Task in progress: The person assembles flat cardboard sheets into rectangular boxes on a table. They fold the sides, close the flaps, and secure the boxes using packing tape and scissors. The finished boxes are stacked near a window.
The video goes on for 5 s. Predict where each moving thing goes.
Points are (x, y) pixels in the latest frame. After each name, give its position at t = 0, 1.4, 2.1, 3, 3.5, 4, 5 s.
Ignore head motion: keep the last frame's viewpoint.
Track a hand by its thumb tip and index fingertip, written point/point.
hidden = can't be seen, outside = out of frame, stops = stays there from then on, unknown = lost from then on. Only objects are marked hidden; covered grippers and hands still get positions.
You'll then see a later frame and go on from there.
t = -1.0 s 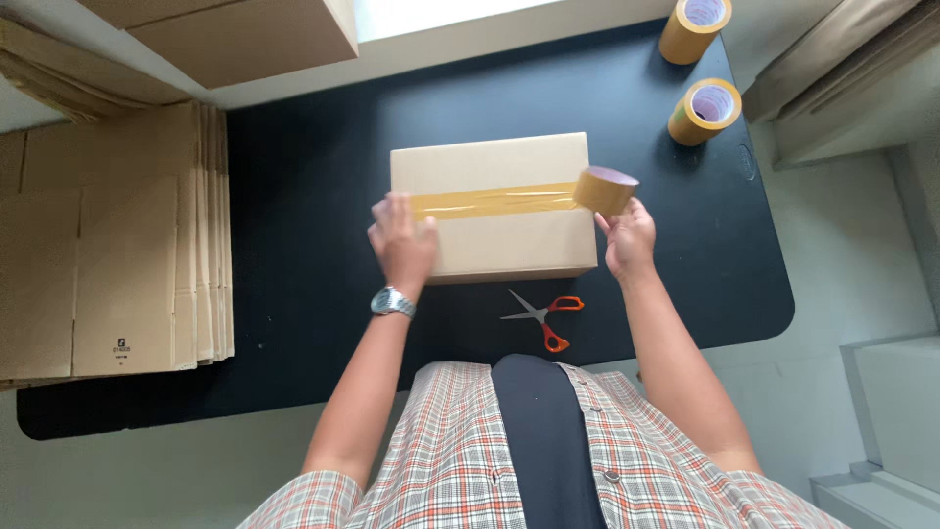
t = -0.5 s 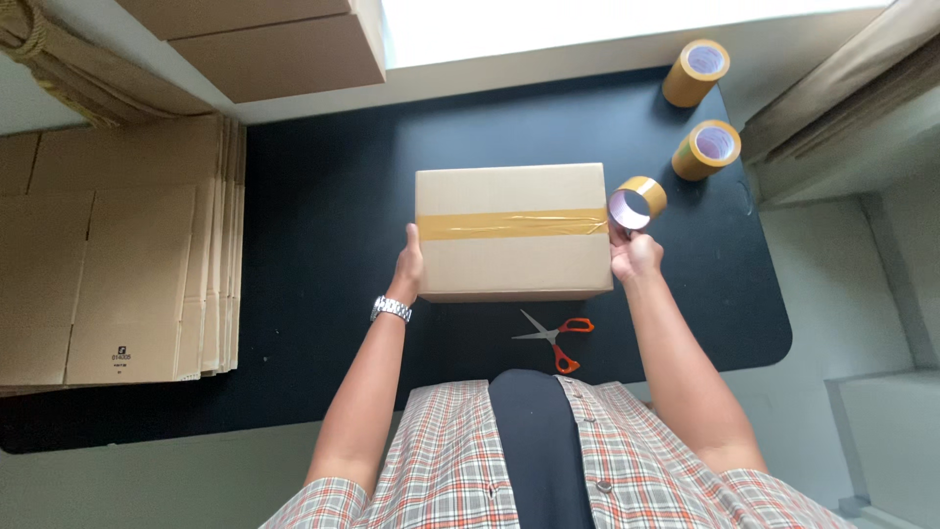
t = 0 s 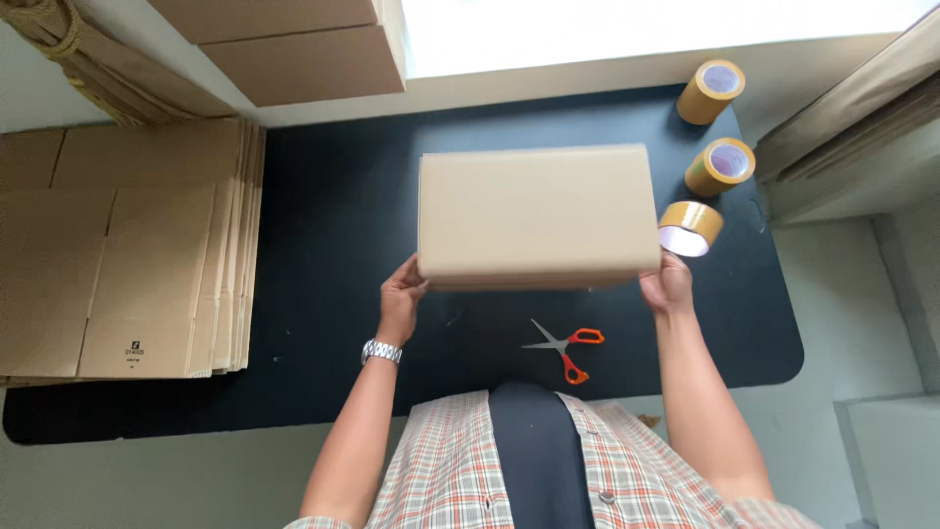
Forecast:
taped cardboard box: (538, 217) (501, 307) (501, 307) (501, 307) (501, 307) (501, 307) (402, 191)
single roll of brown packing tape: (689, 229) (539, 279) (554, 262) (601, 230) (638, 250) (649, 261) (649, 261)
left hand: (425, 284)/(415, 248) (553, 319)/(533, 307) (570, 301)/(540, 298) (524, 316)/(528, 308) (474, 337)/(483, 337) (456, 334)/(466, 336) (319, 267)/(303, 229)
right hand: (653, 241)/(652, 237) (568, 261)/(568, 268) (616, 262)/(626, 223) (631, 229)/(639, 231) (648, 272)/(652, 275) (651, 285)/(661, 302) (561, 219)/(545, 214)

